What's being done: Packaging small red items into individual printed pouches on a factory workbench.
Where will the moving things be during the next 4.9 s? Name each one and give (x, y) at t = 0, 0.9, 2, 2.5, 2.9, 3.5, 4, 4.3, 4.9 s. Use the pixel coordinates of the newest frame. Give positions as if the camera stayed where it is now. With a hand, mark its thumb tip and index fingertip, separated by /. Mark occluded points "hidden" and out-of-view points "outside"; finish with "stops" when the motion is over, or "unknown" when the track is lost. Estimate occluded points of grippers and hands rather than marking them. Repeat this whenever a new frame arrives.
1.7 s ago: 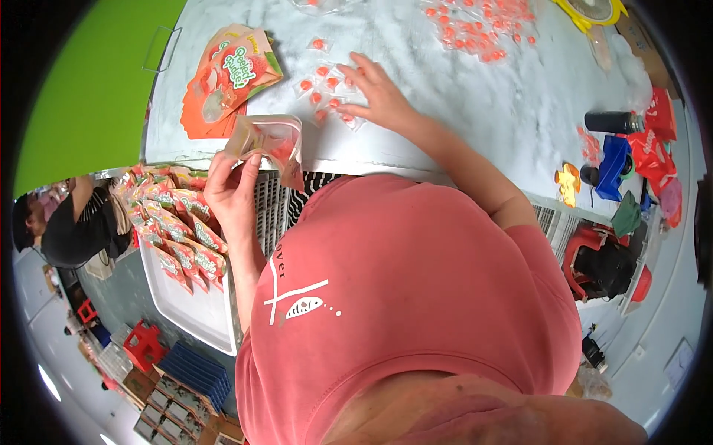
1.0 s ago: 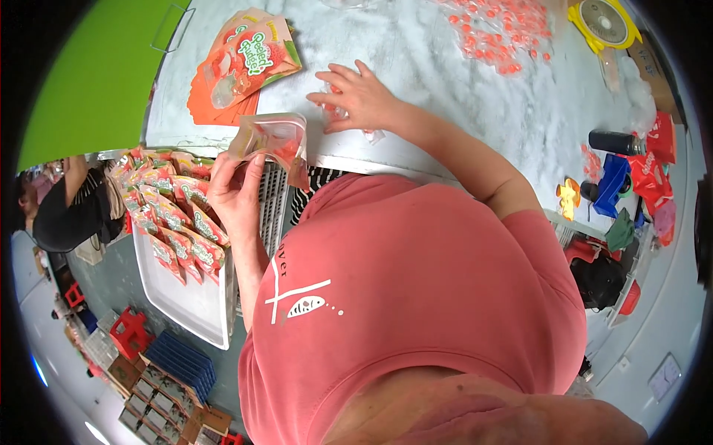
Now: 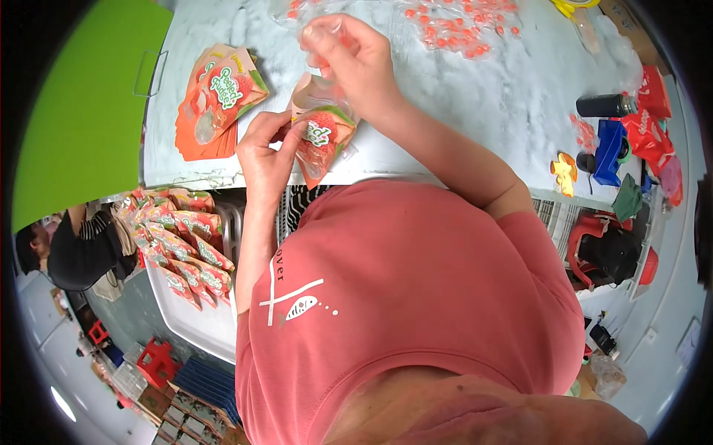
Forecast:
printed red candy pouch: (321, 131) (327, 131) (331, 139) (292, 118) (256, 119) (253, 124) (302, 119) (307, 126) (305, 124)
handful of wrapped red candies: (329, 47) (344, 71) hidden hidden hidden hidden hidden hidden hidden
few wrapped red candies: hidden hidden (371, 79) (351, 97) (321, 140) (321, 124) (288, 71) hidden hidden
left hand: (302, 125)/(294, 114) (309, 122)/(305, 112) (340, 105)/(351, 92) (263, 116)/(263, 108) (228, 132)/(226, 125) (235, 148)/(230, 143) (278, 129)/(281, 119) (284, 127)/(287, 117) (282, 132)/(268, 102)
right hand: (311, 34)/(306, 33) (329, 72)/(327, 66) (392, 86)/(386, 71) (352, 108)/(345, 79) (334, 150)/(321, 140) (323, 133)/(322, 126) (272, 89)/(278, 71) (261, 83)/(262, 79) (344, 135)/(336, 131)

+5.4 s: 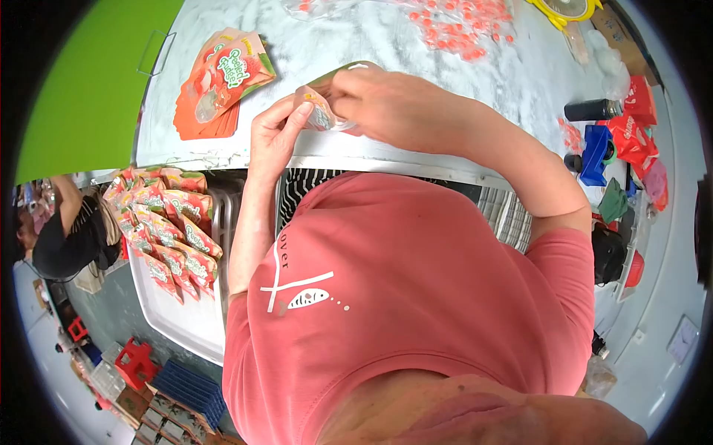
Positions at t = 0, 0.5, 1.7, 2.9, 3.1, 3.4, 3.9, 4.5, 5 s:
printed red candy pouch: (325, 102) (340, 125) (354, 123) (347, 107) (326, 109) (284, 140) (174, 241) (196, 269) (191, 259)
left hand: (312, 109)/(319, 99) (319, 121)/(326, 112) (332, 108)/(333, 105) (292, 132)/(295, 116) (283, 141)/(285, 123) (245, 161)/(251, 147) (170, 278)/(168, 267) (180, 278)/(176, 279) (173, 269)/(172, 270)
right hand: (353, 128)/(354, 115) (369, 154)/(368, 142) (382, 107)/(378, 96) (380, 77)/(373, 79) (365, 86)/(360, 82) (343, 130)/(329, 107) (311, 144)/(303, 141) (328, 139)/(322, 141) (327, 138)/(320, 140)

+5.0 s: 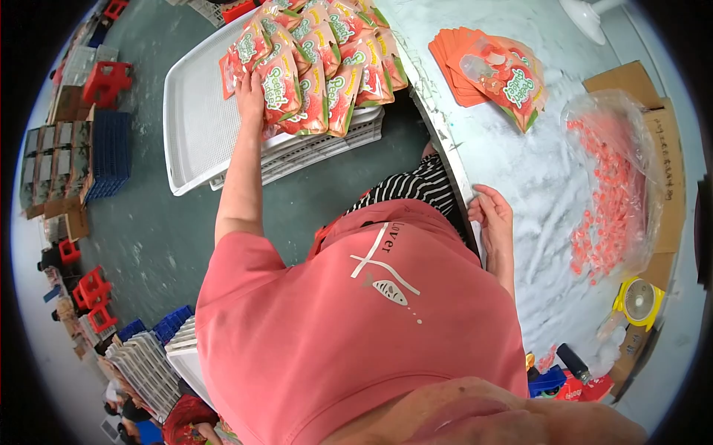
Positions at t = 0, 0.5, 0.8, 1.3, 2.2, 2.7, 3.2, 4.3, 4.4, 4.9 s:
printed red candy pouch: (278, 89) (268, 86) (271, 85) (262, 91) (262, 98) stops
printed red candy pouch: (506, 80) (506, 80) (508, 84) (512, 125) (501, 161) (511, 173) (511, 184) (512, 187) (520, 186) (527, 196)
printed red candy pouch: hidden hidden hidden hidden hidden (527, 149) (529, 151) (530, 149) (526, 134) (490, 59)
left hand: (255, 72)/(249, 70) (258, 61)/(242, 60) (266, 55)/(255, 47) (251, 54)/(242, 49) (511, 187)/(521, 165) (502, 171)/(520, 147) (497, 130)/(502, 132) (498, 123)/(504, 130) (494, 99)/(499, 106) (455, 43)/(446, 29)
right hand: (483, 194)/(475, 186) (533, 151)/(529, 146) (529, 118)/(528, 121) (529, 159)/(524, 157) (509, 198)/(510, 195) (517, 205)/(522, 195) (526, 222)/(528, 214) (516, 222)/(519, 215) (522, 224)/(524, 218) (532, 232)/(531, 226)

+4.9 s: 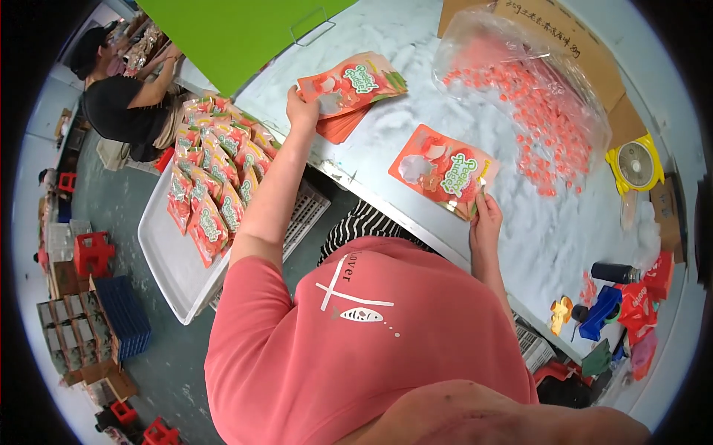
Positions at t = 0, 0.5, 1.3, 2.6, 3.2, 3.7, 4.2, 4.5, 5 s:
printed red candy pouch: (443, 170) (421, 172) (405, 167) (417, 167) (419, 156) (447, 179) (447, 188) (456, 190) (456, 192)
left hand: (315, 97)/(304, 90) (398, 153)/(395, 130) (430, 175)/(423, 176) (440, 197)/(434, 195) (454, 196)/(452, 192) (453, 219)/(447, 217) (464, 226)/(458, 224) (463, 231)/(458, 230) (467, 242)/(464, 238)
right hand: (478, 195)/(475, 190) (453, 191)/(454, 199) (430, 184)/(442, 193) (448, 196)/(446, 189) (459, 197)/(454, 187) (457, 215)/(447, 208) (470, 226)/(465, 207) (460, 218)/(456, 203) (443, 238)/(442, 228)

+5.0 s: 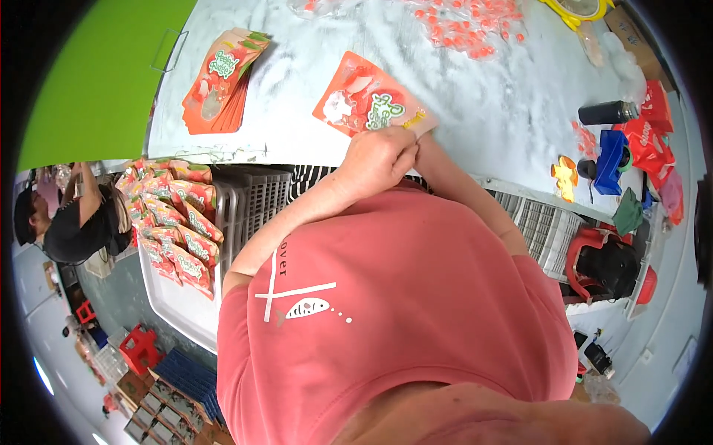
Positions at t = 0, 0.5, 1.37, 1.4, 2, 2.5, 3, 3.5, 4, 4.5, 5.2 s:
printed red candy pouch: (371, 103) (360, 137) (375, 162) (375, 160) (353, 146) (298, 144) (284, 132) (271, 131) (273, 134) (277, 134) (264, 143)
group of wrapped red candies: hidden hidden hidden hidden hidden (388, 61) (385, 72) (360, 77) (366, 79) (363, 78) (302, 94)
group of wrapped red candies: hidden hidden hidden hidden hidden hidden hidden (440, 67) (440, 67) (440, 67) (424, 66)
left hand: (409, 149)/(405, 147) (383, 157)/(386, 109) (369, 158)/(366, 135) (372, 158)/(368, 133) (344, 128)/(348, 124) (285, 124)/(286, 118) (257, 126)/(259, 115) (247, 131)/(246, 120) (249, 134)/(248, 127) (255, 135)/(255, 126) (243, 144)/(242, 136)
right hand: (386, 157)/(381, 147) (367, 167)/(356, 146) (395, 147)/(380, 146) (394, 143)/(378, 144) (396, 81)/(382, 61) (389, 78)/(383, 49) (405, 80)/(405, 57) (409, 80)/(402, 64) (403, 90)/(396, 73) (377, 90)/(379, 72) (389, 68)/(396, 46)

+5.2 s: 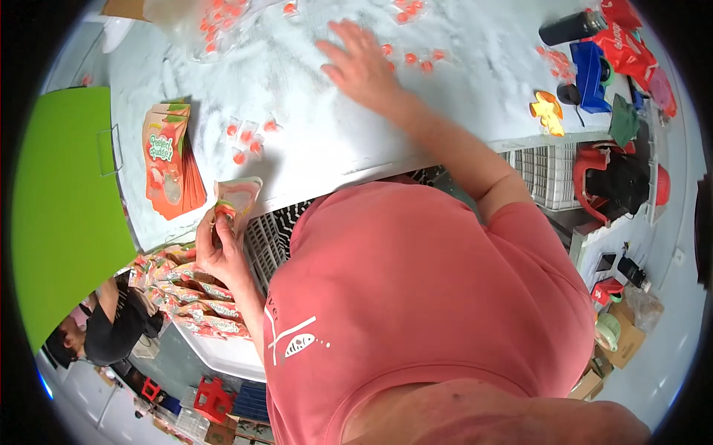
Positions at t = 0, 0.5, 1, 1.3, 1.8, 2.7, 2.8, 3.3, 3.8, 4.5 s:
printed red candy pouch: (235, 204) (242, 200) (247, 200) (247, 196) (245, 202) (245, 201) (247, 201) (245, 199) (242, 209) (243, 217)
group of wrapped red candies: (354, 58) (281, 109) stops
group of wrapped red candies: hidden hidden hidden hidden hidden (409, 9) (411, 12) (443, 53) (437, 56) (314, 100)
left hand: (217, 215)/(213, 207) (224, 214)/(221, 206) (230, 208)/(224, 201) (230, 209)/(224, 199) (229, 218)/(221, 206) (229, 215)/(222, 207) (231, 215)/(224, 207) (229, 215)/(221, 206) (227, 224)/(219, 217) (229, 234)/(221, 227)
right hand: (321, 72)/(317, 47) (364, 69)/(353, 51) (391, 66)/(387, 53) (394, 68)/(391, 57) (352, 83)/(354, 54) (420, 33)/(426, 15) (411, 22)/(414, 6) (475, 34)/(467, 24) (423, 62)/(424, 40) (380, 11)/outside

